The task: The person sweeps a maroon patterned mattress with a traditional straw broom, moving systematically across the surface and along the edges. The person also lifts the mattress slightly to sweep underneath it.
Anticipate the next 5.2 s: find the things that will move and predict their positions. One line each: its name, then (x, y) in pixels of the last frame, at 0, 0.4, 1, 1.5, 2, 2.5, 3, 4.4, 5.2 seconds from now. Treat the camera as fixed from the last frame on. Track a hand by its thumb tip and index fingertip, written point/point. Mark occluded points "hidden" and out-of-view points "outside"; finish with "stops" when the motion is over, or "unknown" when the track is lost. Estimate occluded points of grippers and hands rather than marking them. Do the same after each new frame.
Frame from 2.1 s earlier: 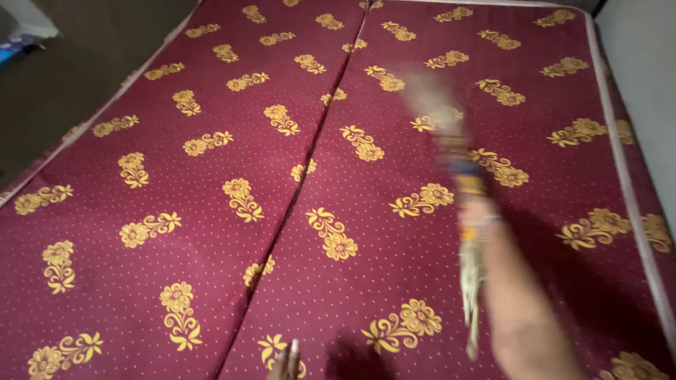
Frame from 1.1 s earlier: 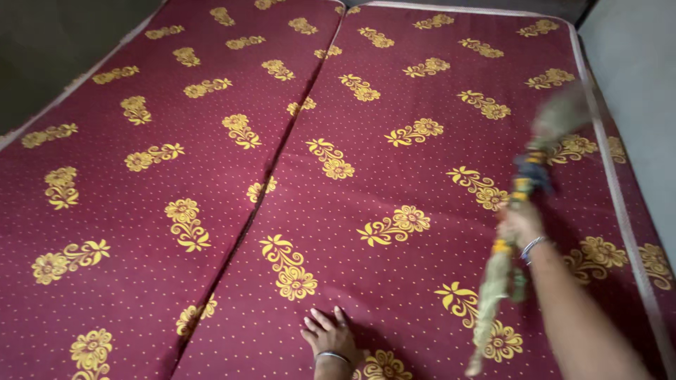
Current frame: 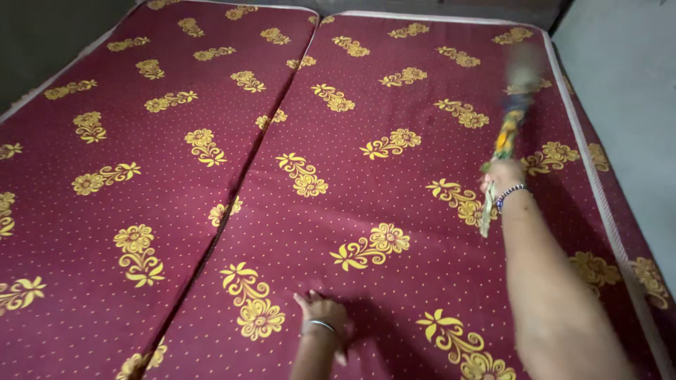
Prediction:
straw broom with cloth-wrapped handle: (515, 108) (394, 82) (361, 122) (284, 110) (283, 119) (335, 52) (116, 100) outside outside
left hand: (342, 343)/(329, 308) (380, 311)/(365, 252) (370, 301)/(349, 246) (285, 300)/(241, 262) (233, 245)/(195, 211) (220, 217)/(190, 179) (221, 216)/(195, 177) outside outside
right hand: (484, 165)/(481, 166) (448, 138)/(444, 144) (374, 204)/(372, 206) (352, 222)/(349, 210) (306, 186)/(307, 188) (330, 108)/(333, 110) (171, 145)/(176, 151) outside outside

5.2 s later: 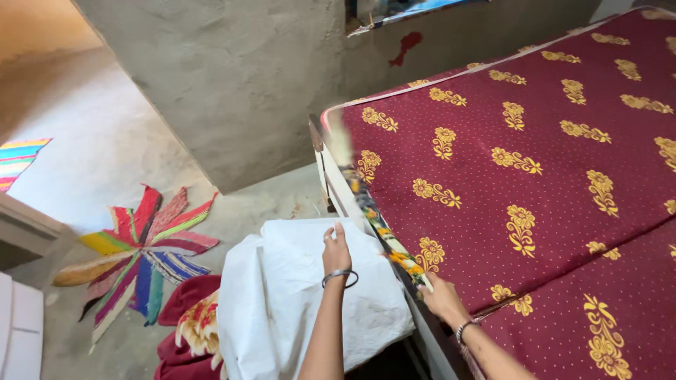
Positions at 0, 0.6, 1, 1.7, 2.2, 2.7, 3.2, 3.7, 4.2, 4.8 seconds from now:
straw broom with cloth-wrapped handle: (370, 211) (319, 218) (324, 212) (282, 238) (220, 281) (190, 299) (162, 294) (188, 241) (209, 237) (235, 188)
left hand: (335, 225)/(329, 230) (252, 166)/(269, 168) (260, 176)/(280, 179) (224, 239)/(236, 235) (149, 308)/(164, 302) (111, 335)/(126, 332) (87, 321)/(104, 318) (102, 278)/(127, 272) (150, 243)/(163, 246) (190, 191)/(202, 199)
right hand: (421, 288)/(425, 274) (468, 307)/(454, 284) (461, 296)/(449, 272) (415, 226)/(412, 212) (312, 251)/(306, 239) (216, 289)/(218, 296) (171, 278)/(174, 284) (212, 225)/(212, 230) (231, 223)/(230, 228) (249, 176)/(248, 179)

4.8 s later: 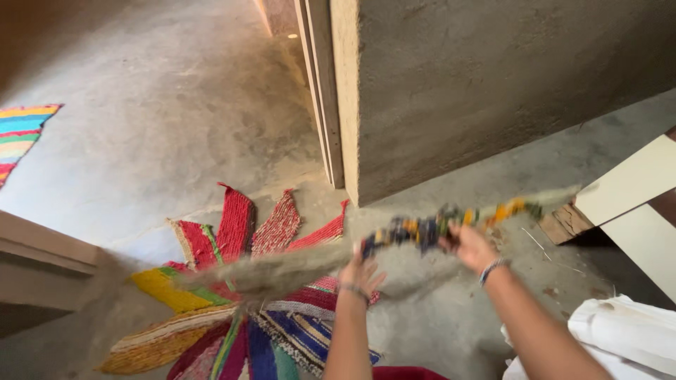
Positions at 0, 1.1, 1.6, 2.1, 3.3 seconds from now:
white sheet: (607, 343) (607, 343) (607, 343) outside outside
left hand: (357, 244)/(364, 251) (471, 263)/(474, 265) outside outside unknown
right hand: (451, 222)/(447, 225) (472, 270)/(462, 271) outside outside unknown

